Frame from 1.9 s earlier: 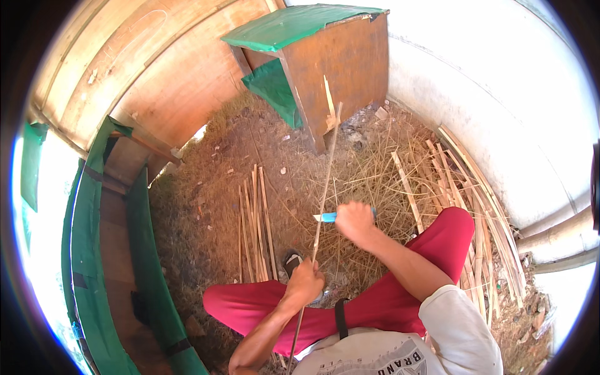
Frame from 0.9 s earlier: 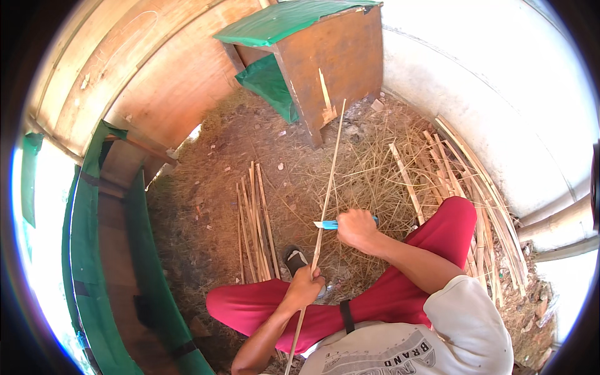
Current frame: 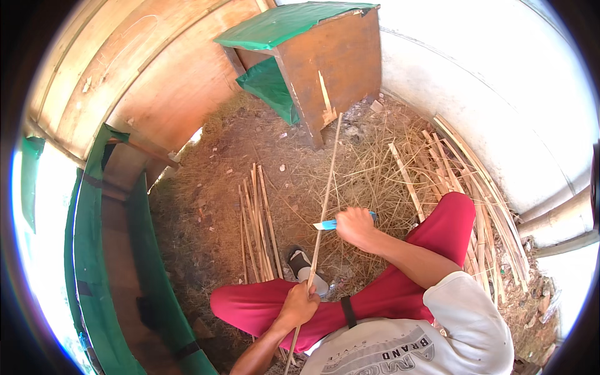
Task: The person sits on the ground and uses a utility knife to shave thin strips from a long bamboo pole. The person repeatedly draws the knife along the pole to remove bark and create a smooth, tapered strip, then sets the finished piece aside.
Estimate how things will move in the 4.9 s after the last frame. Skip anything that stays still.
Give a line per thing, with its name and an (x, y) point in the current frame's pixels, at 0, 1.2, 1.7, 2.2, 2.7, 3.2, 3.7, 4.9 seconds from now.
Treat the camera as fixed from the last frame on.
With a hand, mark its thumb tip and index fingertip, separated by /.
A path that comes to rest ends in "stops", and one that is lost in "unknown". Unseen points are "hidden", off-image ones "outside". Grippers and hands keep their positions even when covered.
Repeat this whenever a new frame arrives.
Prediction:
long bamboo strip: (318, 242) (289, 241) (289, 241) (297, 241) (298, 239) (298, 234) (298, 234) (299, 224)
blue utility knife: (343, 221) (355, 182) (371, 167) (370, 168) (372, 167) (367, 169) (368, 168) (377, 160)
left hand: (314, 296)/(309, 294) (273, 337)/(270, 335) (248, 300)/(246, 301) (257, 294)/(254, 294) (260, 285)/(257, 286) (260, 284)/(256, 283) (261, 281)/(257, 282) (263, 275)/(259, 273)
right hand: (346, 224)/(347, 225) (349, 187)/(361, 192) (352, 166)/(353, 175) (349, 165)/(355, 179) (351, 161)/(357, 175) (346, 171)/(352, 180) (346, 171)/(350, 176) (356, 161)/(358, 164)

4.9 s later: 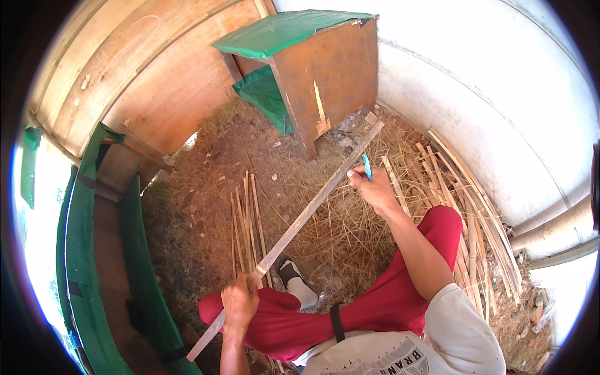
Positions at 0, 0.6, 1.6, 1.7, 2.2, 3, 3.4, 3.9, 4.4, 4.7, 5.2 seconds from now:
long bamboo strip: (289, 236) (288, 235) (253, 152) (254, 133) (363, 135) (366, 149) (357, 149) (331, 178) (325, 200) (323, 228) (316, 254)
blue utility knife: (368, 173) (353, 183) (356, 182) (357, 181) (373, 165) (376, 167) (366, 171) (349, 191) (350, 208) (349, 207) (344, 210)
left hand: (251, 285)/(247, 283) (252, 273)/(247, 273) (219, 296)/(208, 288) (222, 301)/(210, 294) (224, 327)/(207, 318) (204, 302)/(192, 291) (314, 242)/(289, 223) (317, 271)/(309, 283) (322, 287)/(313, 294) (317, 318)/(310, 320) (309, 334)/(302, 336)
right hand: (348, 174)/(349, 177) (345, 189)/(346, 183) (345, 182)/(344, 179) (344, 181)/(344, 180) (353, 158)/(349, 155) (356, 158)/(352, 154) (343, 167)/(341, 166) (343, 206)/(350, 200) (347, 211)/(350, 212) (351, 206)/(353, 207) (343, 211)/(345, 213)

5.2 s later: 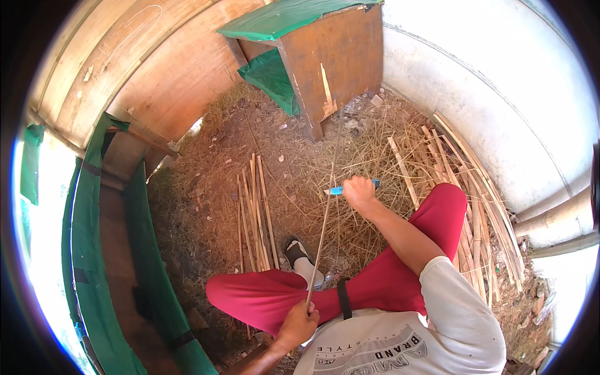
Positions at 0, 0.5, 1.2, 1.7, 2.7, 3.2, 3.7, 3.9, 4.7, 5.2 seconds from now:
long bamboo strip: (323, 230) (322, 230) (318, 218) (314, 203) (343, 174) (340, 171) (334, 215) (333, 226) (321, 213) (303, 191)
blue utility knife: (351, 188) (351, 189) (350, 177) (353, 180) (357, 176) (362, 185) (360, 178) (359, 182) (354, 180) (357, 227)
left hand: (316, 312)/(310, 314) (315, 316)/(304, 318) (296, 307)/(290, 308) (243, 286)/(240, 282) (301, 274)/(304, 280) (325, 261)/(324, 270) (325, 294)/(320, 303) (324, 299)/(321, 306) (269, 303)/(276, 317) (232, 280)/(236, 289)
right hand: (349, 190)/(351, 191) (348, 190)/(350, 191) (353, 182)/(354, 184) (355, 181)/(356, 185) (358, 180)/(356, 176) (362, 189)/(363, 188) (358, 179)/(360, 180) (356, 183)/(358, 184) (359, 185)/(355, 185) (351, 249)/(356, 228)

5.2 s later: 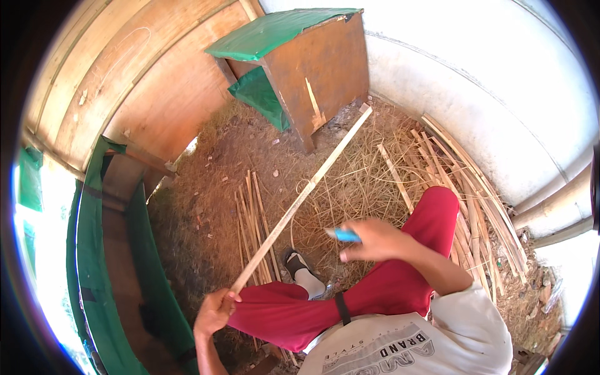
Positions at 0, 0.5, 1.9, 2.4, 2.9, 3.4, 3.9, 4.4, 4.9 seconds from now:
long bamboo strip: (295, 205) (250, 194) hidden (263, 117) (268, 118) (288, 107) (300, 97) (296, 92) (301, 95)
blue utility knife: (348, 236) (380, 297) stops
dark metal machete: hidden hidden hidden (454, 295) (470, 288) (464, 283) (483, 231) (411, 180) (375, 130)
left hand: (233, 294)/(238, 302) (157, 221)/(153, 226) unknown
right hand: (344, 257)/(348, 237) (399, 284)/(400, 274) (433, 311)/(436, 309) (454, 303)/(454, 304) (475, 275)/(470, 274) (466, 272)/(463, 270) (483, 234)/(478, 230) (419, 189)/(406, 181) (366, 155)/(367, 144)

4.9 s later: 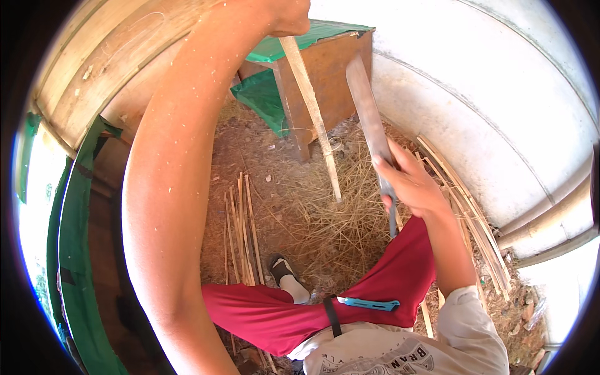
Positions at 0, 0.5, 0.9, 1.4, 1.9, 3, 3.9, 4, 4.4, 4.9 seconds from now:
long bamboo strip: (309, 98) (305, 97) (324, 97) (337, 97) (330, 91) (300, 107) (306, 95) (292, 107) (293, 96) (291, 106)
dark metal machete: (375, 141) (336, 158) (344, 157) (353, 110) (344, 184) (342, 200) (355, 215) (344, 216) (348, 182) (401, 195)
left hand: (276, 10)/(260, 9) (294, 7)/outside (329, 10)/outside (330, 4)/outside (322, 3)/outside (270, 5)/(249, 4) (268, 7)/outside (260, 18)/(251, 6) (253, 13)/(249, 10) (261, 19)/(256, 15)
right hand: (366, 164)/(365, 154) (341, 174)/(342, 174) (363, 184)/(369, 189) (361, 151)/(363, 154) (349, 199)/(352, 206) (351, 215)/(355, 221) (357, 232)/(362, 236) (352, 232)/(357, 237) (359, 200)/(356, 212) (423, 201)/(425, 208)

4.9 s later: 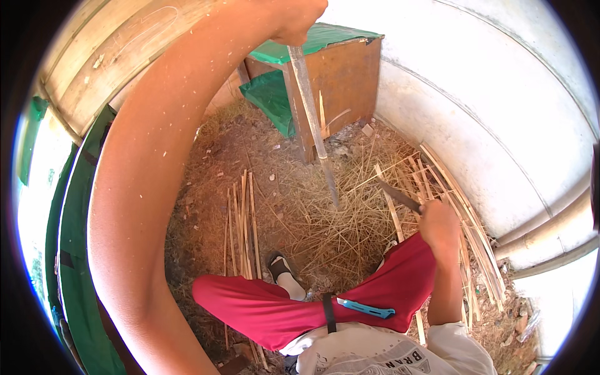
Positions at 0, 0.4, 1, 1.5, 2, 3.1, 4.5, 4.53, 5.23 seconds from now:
long bamboo strip: (310, 108) (336, 103) (328, 106) (332, 106) (323, 106) (318, 109) (271, 185) (271, 185) (277, 117)
dark metal machete: (405, 200) (389, 109) (340, 159) (346, 160) (348, 199) (352, 219) (441, 285) (442, 284) (401, 149)
left hand: (288, 27)/(284, 22) (339, 32)/(329, 19) (330, 34)/(322, 17) (337, 34)/(329, 17) (306, 25)/(298, 19) (300, 23)/(294, 16) (183, 247)/(180, 247) (183, 247)/(181, 246) (237, 46)/(226, 56)
right hand: (426, 207)/(427, 214) (414, 154)/(407, 158) (350, 178)/(351, 186) (355, 175)/(354, 182) (352, 212)/(354, 213) (362, 232)/(365, 238) (444, 301)/(436, 312) (444, 299)/(436, 310) (423, 193)/(416, 197)

